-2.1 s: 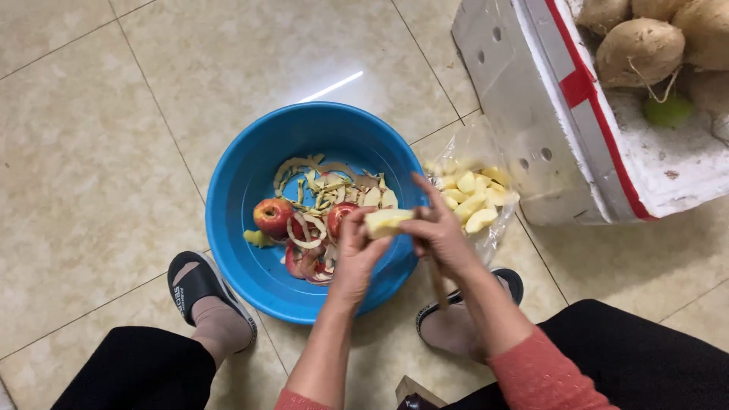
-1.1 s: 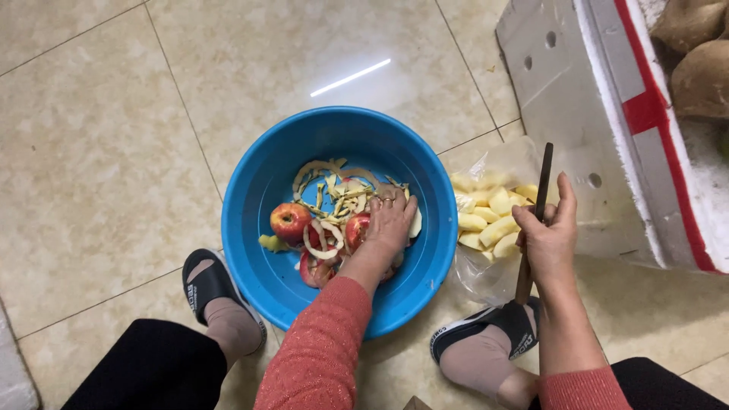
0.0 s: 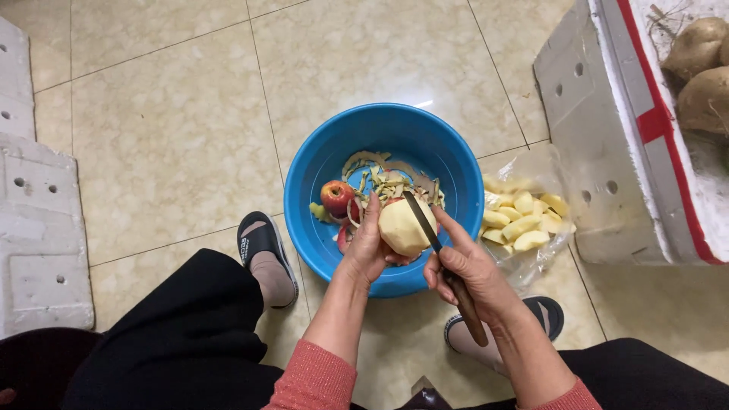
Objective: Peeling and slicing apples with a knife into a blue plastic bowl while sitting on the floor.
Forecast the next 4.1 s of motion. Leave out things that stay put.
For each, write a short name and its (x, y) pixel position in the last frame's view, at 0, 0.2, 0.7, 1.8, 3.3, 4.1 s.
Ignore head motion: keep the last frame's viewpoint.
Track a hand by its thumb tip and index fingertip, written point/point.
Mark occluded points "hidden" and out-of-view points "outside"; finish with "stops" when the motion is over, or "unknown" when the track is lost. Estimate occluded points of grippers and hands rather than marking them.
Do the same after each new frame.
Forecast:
knife with wooden handle: (444, 262) (441, 272) (428, 265) (405, 249) (377, 233) (410, 220)
peeled apple piece: (407, 225) (405, 236) (392, 234) (330, 229) (333, 186) (343, 212)
left hand: (369, 190)/(406, 208) (365, 195)/(405, 218) (361, 199)/(393, 210) (348, 255)/(361, 224) (341, 190)/(354, 187) (345, 210)/(357, 212)
right hand: (443, 249)/(436, 209) (434, 258)/(433, 211) (423, 248)/(421, 211) (406, 224)/(395, 195) (365, 214)/(372, 186) (403, 185)/(406, 172)

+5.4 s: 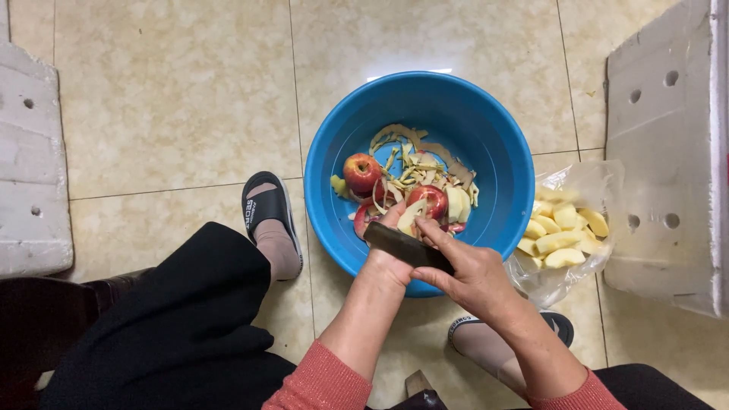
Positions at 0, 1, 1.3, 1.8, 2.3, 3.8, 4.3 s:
knife with wooden handle: (442, 261) (435, 239) (453, 251) (463, 250) (453, 251) (569, 257) (637, 264)
peeled apple piece: (411, 218) (416, 215) (420, 209) (426, 201) (429, 198) (528, 243) hidden
left hand: (396, 194)/(423, 201) (406, 188)/(413, 194) (412, 200)/(416, 176) (426, 214)/(417, 179) (430, 213)/(420, 186) (512, 255)/(529, 234) (411, 254)/(402, 198)
right hand: (410, 275)/(414, 217) (433, 250)/(427, 210) (449, 262)/(439, 207) (435, 253)/(449, 201) (443, 244)/(455, 193) (537, 259)/(606, 204) (608, 254)/(667, 223)

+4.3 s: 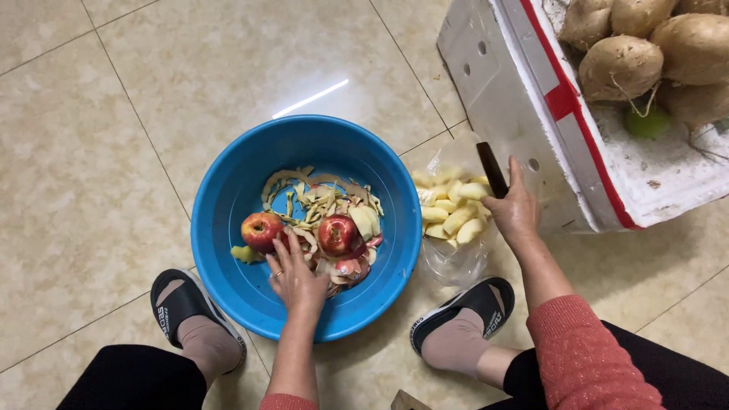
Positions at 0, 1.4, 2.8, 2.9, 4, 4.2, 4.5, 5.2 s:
knife with wooden handle: (505, 199) (484, 215) (387, 320) (386, 321) (360, 298) (361, 287) (373, 309) (380, 300)
peeled apple slice: (361, 221) (353, 215) (337, 262) (336, 261) (325, 263) (327, 266) (336, 258) (330, 267)
left hand: (325, 277)/(292, 230) (359, 224)/(350, 205) (318, 262)/(337, 261) (317, 263)/(335, 263) (308, 255)/(323, 260) (311, 258)/(327, 258) (325, 271)/(313, 232) (350, 275)/(331, 255)
right hand: (480, 201)/(510, 156) (463, 206)/(485, 167) (361, 340)/(346, 281) (357, 341)/(342, 281) (352, 312)/(335, 266) (352, 296)/(339, 262) (366, 317)/(349, 252) (348, 315)/(346, 252)

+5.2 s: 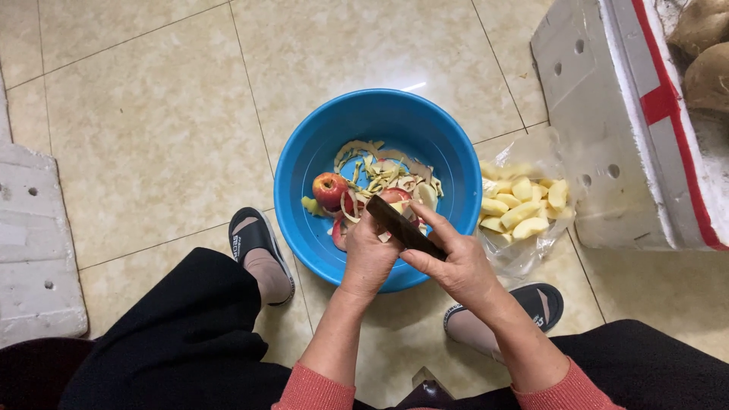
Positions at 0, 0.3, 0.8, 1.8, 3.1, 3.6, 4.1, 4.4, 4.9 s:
knife with wooden handle: (435, 251) (432, 243) (425, 256) (463, 249) (562, 192) (486, 238) (437, 275) (429, 282) (429, 267)
peeled apple slice: (393, 216) (396, 217) (400, 205) (419, 210) hidden hidden hidden hidden hidden
peeled apple slice: (425, 197) (425, 197) (425, 197) hidden (426, 199) (402, 182) (400, 223) (396, 228) (399, 234)
left hand: (409, 228)/(396, 206) (402, 227)/(397, 203) (399, 223)/(389, 201) (418, 239)/(392, 192) (425, 208)/(432, 198) (403, 189)/(401, 170) (396, 226)/(391, 205) (391, 221)/(392, 209) (384, 214)/(394, 236)
right hand: (403, 257)/(411, 202) (406, 248)/(409, 205) (410, 247)/(413, 199) (437, 206)/(471, 163) (545, 185)/(582, 153) (474, 206)/(487, 163) (411, 291)/(410, 235) (409, 295)/(404, 247) (414, 277)/(410, 231)

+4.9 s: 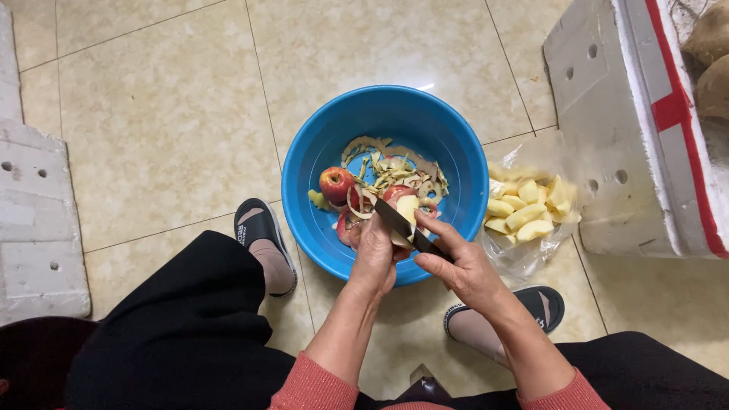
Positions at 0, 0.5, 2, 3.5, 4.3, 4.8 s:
knife with wooden handle: (434, 251) (432, 255) (429, 244) (438, 286) (388, 263) (429, 246)
peeled apple slice: (406, 216) (409, 214) (412, 202) (407, 196) (509, 195) hidden
left hand: (393, 197)/(401, 220) (405, 203)/(402, 183) (410, 215)/(398, 193) (406, 199)/(393, 175) (509, 215)/(514, 189) (517, 137)/(524, 94)
right hand: (419, 260)/(417, 215) (426, 262)/(426, 208) (419, 245)/(429, 198) (412, 245)/(407, 231) (460, 234)/(457, 231) (447, 210)/(443, 207)

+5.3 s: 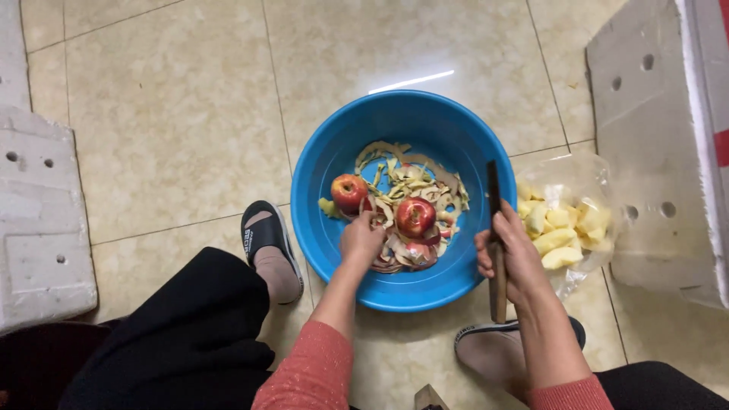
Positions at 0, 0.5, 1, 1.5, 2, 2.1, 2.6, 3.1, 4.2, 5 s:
knife with wooden handle: (497, 241) (499, 240) (489, 242) (530, 330) (549, 322) (538, 316) (473, 297) (454, 277) (454, 257) (474, 254)
red-yellow apple: (350, 192) (365, 187) (423, 223) (450, 306) (537, 366) (508, 354) (441, 265) (427, 242) (437, 234) (449, 242)
left hand: (379, 231)/(377, 217) (363, 207)/(369, 172) (432, 241)/(409, 183) (454, 293)/(414, 239) (471, 308)/(454, 258) (459, 275)/(477, 271) (428, 211)/(437, 225) (419, 197)/(428, 218) (413, 203)/(416, 202) (427, 228)/(422, 201)
right hand: (501, 214)/(501, 200) (491, 217)/(498, 199) (476, 224)/(496, 183) (518, 285)/(530, 241) (554, 320)/(541, 250) (516, 323)/(540, 246) (447, 314)/(454, 248) (438, 291)/(444, 231) (434, 256)/(461, 209) (452, 265)/(479, 208)

